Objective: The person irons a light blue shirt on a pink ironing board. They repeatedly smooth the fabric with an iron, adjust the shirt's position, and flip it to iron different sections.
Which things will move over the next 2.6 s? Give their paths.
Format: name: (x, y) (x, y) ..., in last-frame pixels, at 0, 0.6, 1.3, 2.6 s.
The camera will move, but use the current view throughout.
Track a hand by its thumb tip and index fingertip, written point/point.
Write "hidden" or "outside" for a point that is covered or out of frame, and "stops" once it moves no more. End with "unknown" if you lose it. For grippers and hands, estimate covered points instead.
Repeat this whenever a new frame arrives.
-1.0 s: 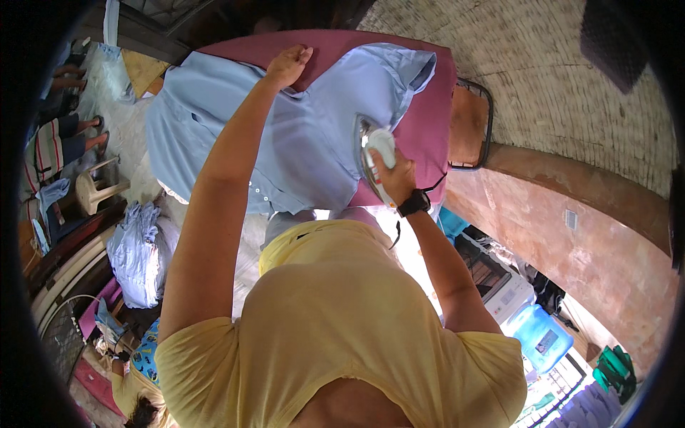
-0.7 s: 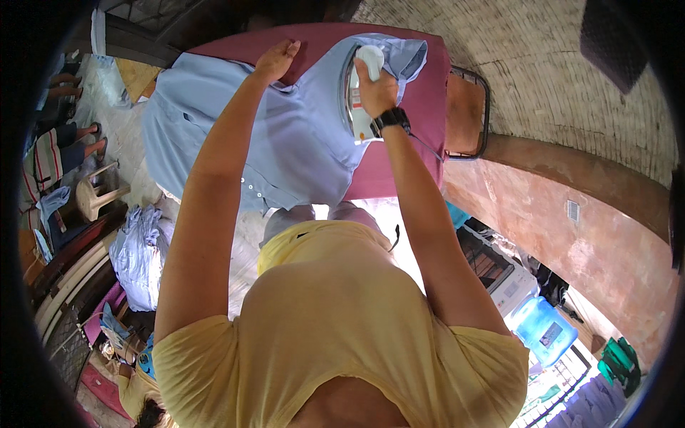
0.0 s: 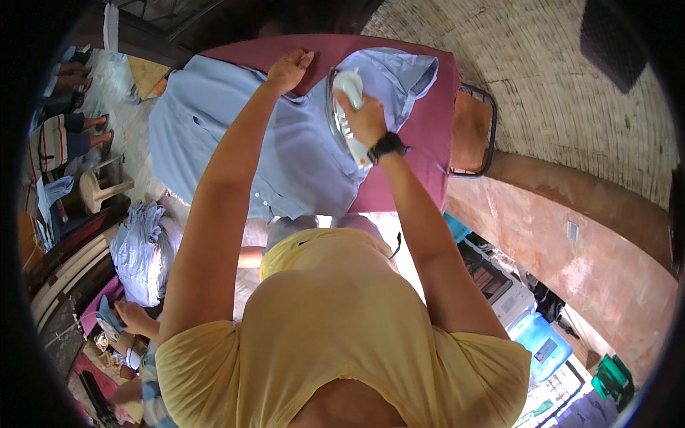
white clothes iron: (349, 116) (392, 186) (473, 142) (434, 182)
light blue button-up shirt: (291, 144) (291, 144) (291, 144) (211, 159)
left hand: (314, 52)/(306, 53) (308, 51)/(301, 56) (307, 178)/(310, 169) (225, 99)/(241, 99)
right hand: (337, 88)/(349, 93) (365, 174)/(370, 164) (481, 108)/(479, 128) (330, 209)/(335, 203)

